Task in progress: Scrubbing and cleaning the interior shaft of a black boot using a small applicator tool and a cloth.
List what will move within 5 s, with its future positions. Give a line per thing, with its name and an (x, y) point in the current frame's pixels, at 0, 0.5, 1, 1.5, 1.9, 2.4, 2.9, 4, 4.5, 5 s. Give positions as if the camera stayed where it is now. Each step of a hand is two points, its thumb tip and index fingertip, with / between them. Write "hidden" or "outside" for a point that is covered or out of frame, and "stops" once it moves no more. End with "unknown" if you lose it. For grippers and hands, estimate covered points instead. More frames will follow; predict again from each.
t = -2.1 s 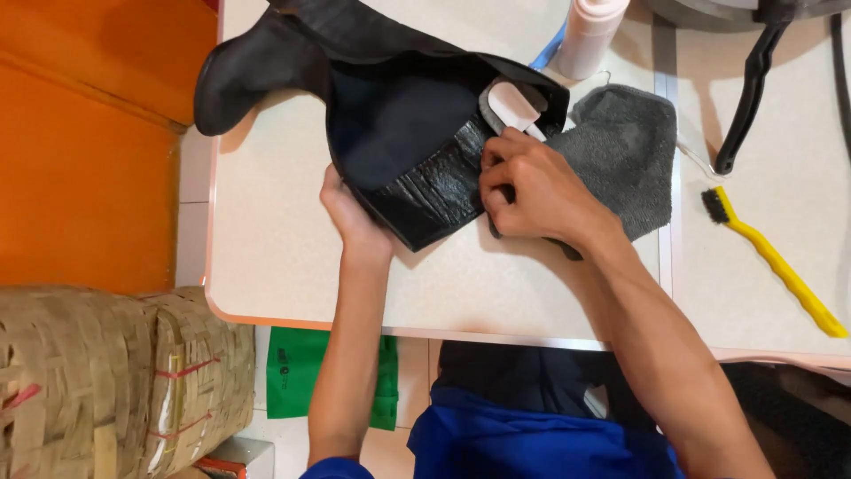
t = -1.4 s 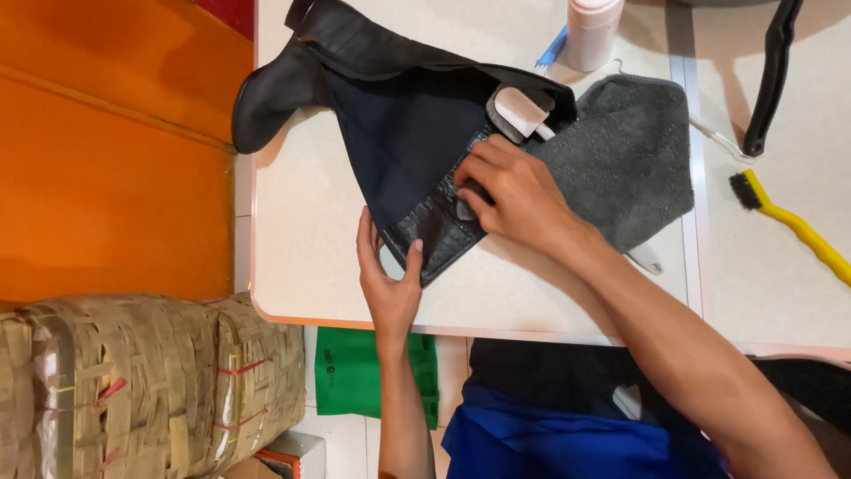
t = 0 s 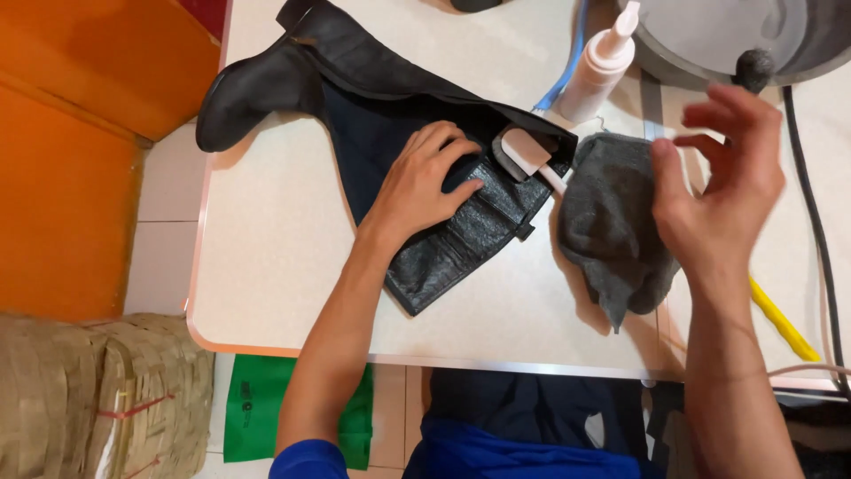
black tall boot: (399, 133) (382, 133) (403, 136) (401, 137) (398, 135) (399, 135) (395, 128) (410, 140) (415, 138) (420, 144)
pale pink pump bottle: (597, 69) (631, 59) (451, 261) (443, 273) (459, 272) (458, 268) (500, 247) (583, 54) stops
white-handled sponge brush: (532, 158) (532, 158) (532, 158) (532, 158) (532, 158) (532, 158) (532, 158) (530, 156) (564, 114) (677, 144)
left hand: (482, 179)/(478, 150) (455, 146)/(453, 136) (466, 162)/(454, 129) (468, 162)/(453, 130) (469, 162)/(454, 128) (470, 162)/(455, 130) (466, 163)/(452, 126) (428, 144)/(423, 103) (456, 148)/(437, 95) (455, 150)/(436, 97)
right hand: (666, 130)/(712, 87) (604, 62)/(681, 22) (426, 285)/(409, 228) (436, 287)/(398, 259) (434, 302)/(427, 262) (428, 309)/(427, 255) (444, 263)/(456, 210) (540, 185)/(550, 175) (556, 153)/(572, 144) (730, 109)/(683, 138)

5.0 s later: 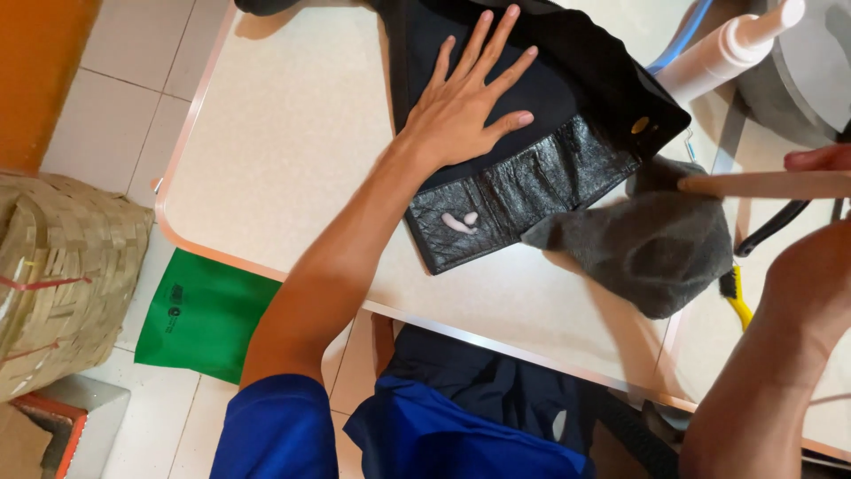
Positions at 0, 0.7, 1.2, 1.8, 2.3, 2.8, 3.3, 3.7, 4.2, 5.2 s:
black tall boot: (499, 93) (498, 91) (493, 91) (492, 87) (486, 88) (499, 81) (488, 89) (489, 88) (483, 79) (482, 80)
white-handled sponge brush: (785, 185) (787, 109) (498, 273) (493, 230) (491, 233) (509, 236) (485, 237) (483, 238) (470, 233) (465, 237)
left hand: (532, 113)/(540, 46) (535, 121)/(537, 49) (532, 135)/(530, 55) (536, 133)/(532, 54) (472, 39)/(430, 53) (442, 164)/(435, 150) (407, 177)/(445, 166) (401, 181)/(431, 154) (388, 177)/(420, 154) (395, 181)/(425, 164)
right hand: outside/(794, 181) (768, 194)/(738, 198) (549, 313)/(514, 271) (538, 284)/(509, 238) (534, 281)/(506, 234) (539, 297)/(531, 243) (526, 303)/(505, 244) (525, 297)/(505, 244) (515, 293)/(489, 234) (525, 299)/(483, 234)

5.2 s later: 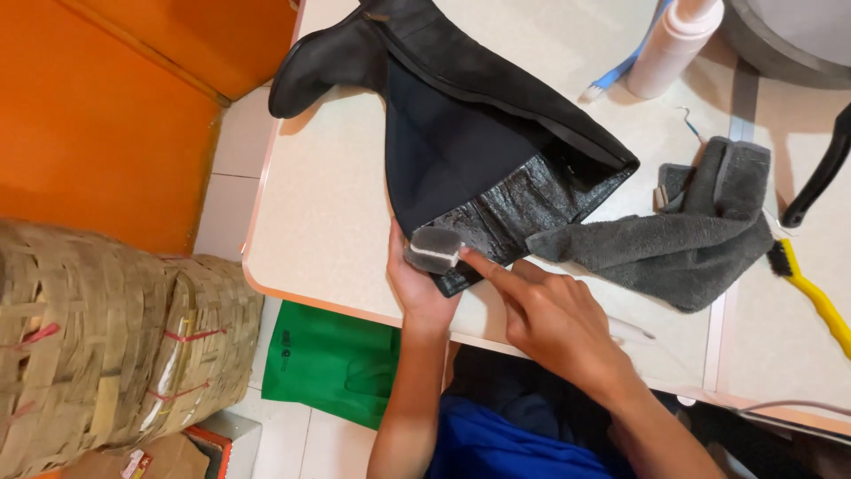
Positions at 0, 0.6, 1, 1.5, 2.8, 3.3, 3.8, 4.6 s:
white-handled sponge brush: (460, 254) (507, 270) (494, 242) (488, 283) (490, 258) (482, 256) (503, 232) (468, 241)
left hand: (398, 217)/(423, 198) (405, 217)/(434, 195) (405, 213)/(433, 189) (402, 213)/(426, 193) (408, 217)/(432, 193) (406, 217)/(429, 196) (413, 213)/(446, 192) (417, 220)/(438, 207)
right hand: (524, 304)/(473, 250) (557, 314)/(518, 258) (548, 295)/(508, 236) (546, 339)/(507, 276) (541, 315)/(501, 254) (533, 305)/(492, 251) (546, 284)/(509, 233) (522, 295)/(480, 234)

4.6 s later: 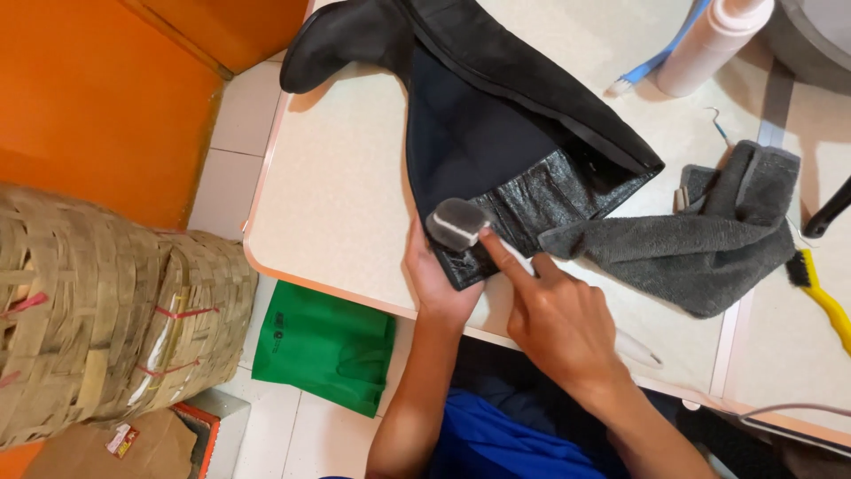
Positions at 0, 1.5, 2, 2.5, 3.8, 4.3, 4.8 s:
white-handled sponge brush: (481, 234) (501, 261) (522, 261) (521, 266) (515, 245) (515, 247) (496, 249)
right hand: (533, 293)/(495, 229) (549, 303)/(503, 245) (567, 306)/(524, 249) (568, 314)/(531, 254) (559, 300)/(526, 241) (561, 305)/(525, 245) (547, 308)/(509, 251)

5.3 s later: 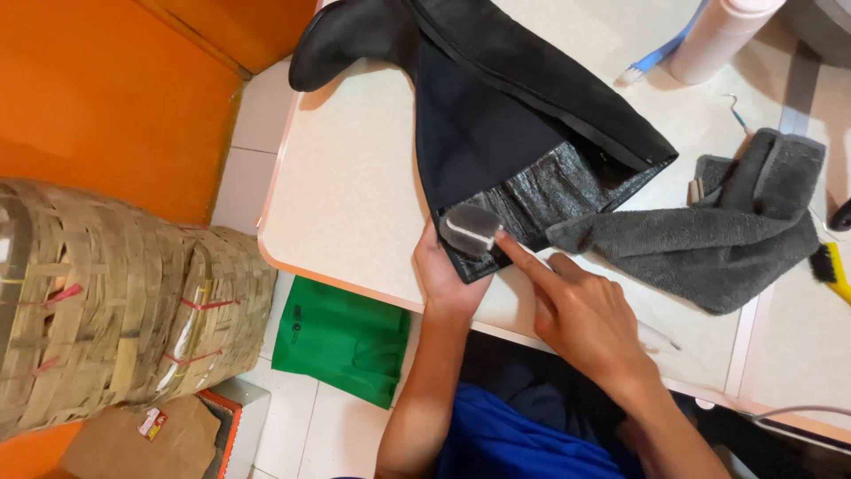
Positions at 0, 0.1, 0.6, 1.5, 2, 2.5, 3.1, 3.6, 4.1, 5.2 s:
white-handled sponge brush: (495, 237) (513, 270) (514, 265) (494, 226) (489, 237) (512, 228) (527, 248) (530, 239) (514, 222) (531, 245)
right hand: (551, 299)/(508, 238) (569, 320)/(525, 259) (567, 317)/(524, 258) (542, 287)/(504, 225) (545, 298)/(502, 235) (558, 289)/(521, 228) (572, 311)/(537, 247) (573, 301)/(537, 240) (558, 281)/(522, 222) (578, 300)/(541, 240)

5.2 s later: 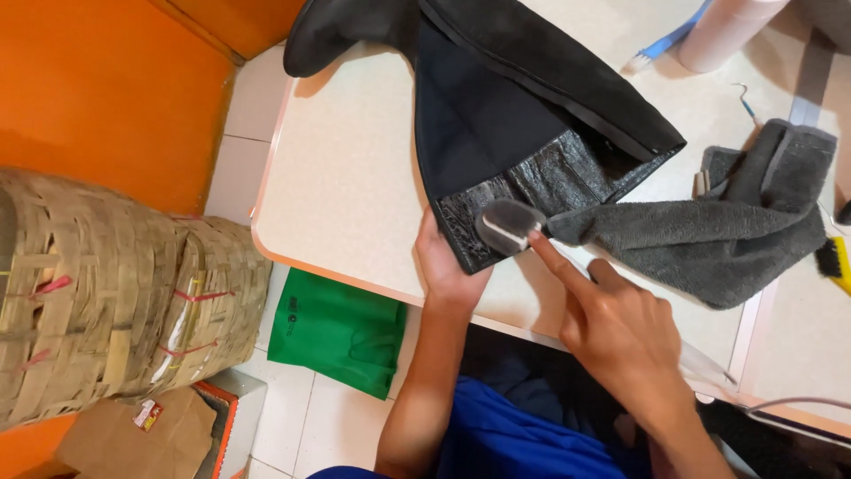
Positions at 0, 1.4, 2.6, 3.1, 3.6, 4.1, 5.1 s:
white-handled sponge brush: (532, 237) (497, 229) (498, 235) (489, 221) (496, 226) (507, 242) (537, 274)
right hand: (579, 293)/(542, 231) (549, 290)/(509, 230) (547, 295)/(510, 234) (543, 286)/(504, 221) (538, 291)/(507, 226) (552, 300)/(515, 238) (581, 325)/(542, 266)

